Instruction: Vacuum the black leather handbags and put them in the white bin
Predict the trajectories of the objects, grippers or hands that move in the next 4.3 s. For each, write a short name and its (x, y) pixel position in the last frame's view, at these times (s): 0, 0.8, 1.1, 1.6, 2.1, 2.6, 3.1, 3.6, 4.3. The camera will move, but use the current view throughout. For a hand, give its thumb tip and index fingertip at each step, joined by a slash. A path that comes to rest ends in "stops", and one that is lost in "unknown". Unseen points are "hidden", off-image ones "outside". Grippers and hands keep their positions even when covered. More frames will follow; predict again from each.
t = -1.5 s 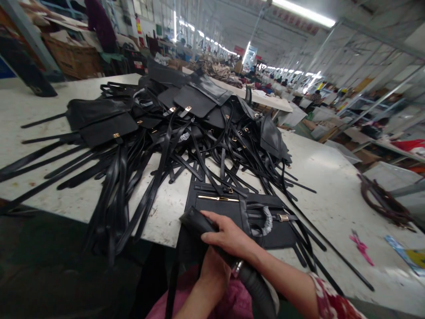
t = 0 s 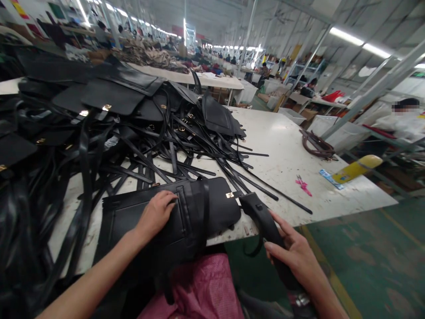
black vacuum nozzle with hose: (264, 222) (192, 215) (182, 182) (189, 186) (193, 185) (186, 185) (127, 226) (123, 221) (124, 211)
black leather handbag: (174, 222) (155, 230) (155, 230) (155, 230) (155, 230) (155, 230) (160, 233) (162, 233) (159, 237)
left hand: (174, 204)/(178, 199) (173, 217)/(172, 201) (177, 218)/(173, 203) unknown
right hand: (267, 244)/(270, 212) (188, 228)/(188, 203) (176, 185)/(175, 176) (189, 191)/(185, 187) (192, 187)/(187, 181) (180, 191)/(181, 171) (127, 241)/(119, 211) (122, 237)/(123, 207) (122, 223)/(126, 196)

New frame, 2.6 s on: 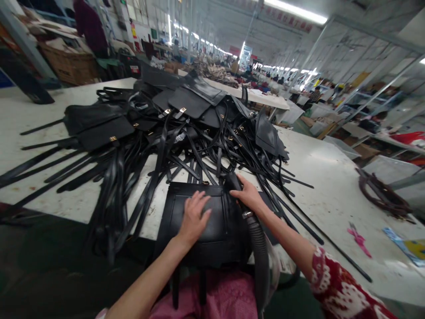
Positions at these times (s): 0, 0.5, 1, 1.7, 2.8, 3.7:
black vacuum nozzle with hose: (236, 189) (191, 208) (187, 203) (189, 195) (179, 299) (195, 283)
black leather handbag: (212, 223) (211, 225) (213, 226) (209, 228) (222, 231) (220, 224)
left hand: (207, 210)/(208, 197) (171, 194)/(174, 189) (170, 194)/(172, 193) (172, 191)/(172, 190) (153, 266)/(154, 272) (154, 261)/(162, 260)
right hand: (232, 193)/(233, 175) (190, 222)/(185, 194) (187, 217)/(186, 191) (190, 205)/(189, 183) outside/(177, 279) outside/(196, 267)

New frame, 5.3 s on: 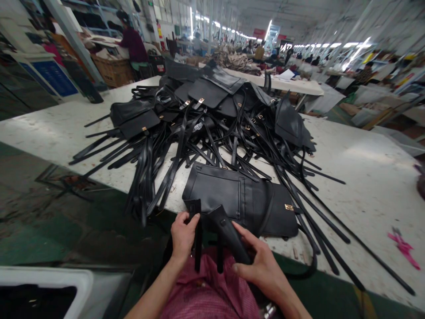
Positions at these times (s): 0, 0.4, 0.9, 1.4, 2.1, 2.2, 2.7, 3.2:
black vacuum nozzle with hose: (230, 236) (220, 227) (257, 224) (303, 245) (298, 258) (286, 253) (281, 239) (266, 192)
black leather handbag: (239, 202) (244, 201) (241, 203) (228, 200) (211, 195) (211, 196) (208, 197) (215, 204)
left hand: (199, 215)/(194, 223) (207, 222)/(202, 220) (219, 221)/(213, 214) unknown
right hand: (237, 270)/(231, 224) (224, 259)/(220, 215) (258, 250)/(262, 217) (303, 265)/(311, 240) (302, 287)/(299, 245) (295, 281)/(288, 240) (285, 258)/(282, 226) (263, 195)/(266, 180)

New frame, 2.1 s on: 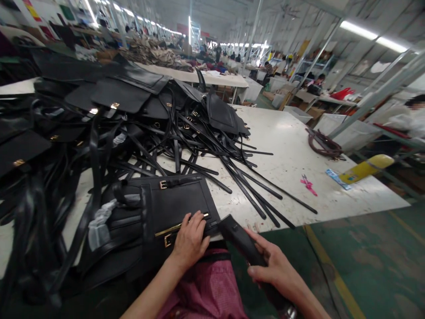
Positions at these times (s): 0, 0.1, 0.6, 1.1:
black vacuum nozzle with hose: (244, 244) (235, 245) (229, 234) (211, 192)
black leather handbag: (153, 222) (152, 222) (149, 225) (162, 228)
left hand: (206, 236)/(208, 225) (206, 236)/(208, 225) (203, 235)/(207, 227) (205, 258)/(210, 251)
right hand: (249, 271)/(244, 230) (244, 269)/(236, 230) (233, 251)/(230, 219) (208, 197)/(210, 180)

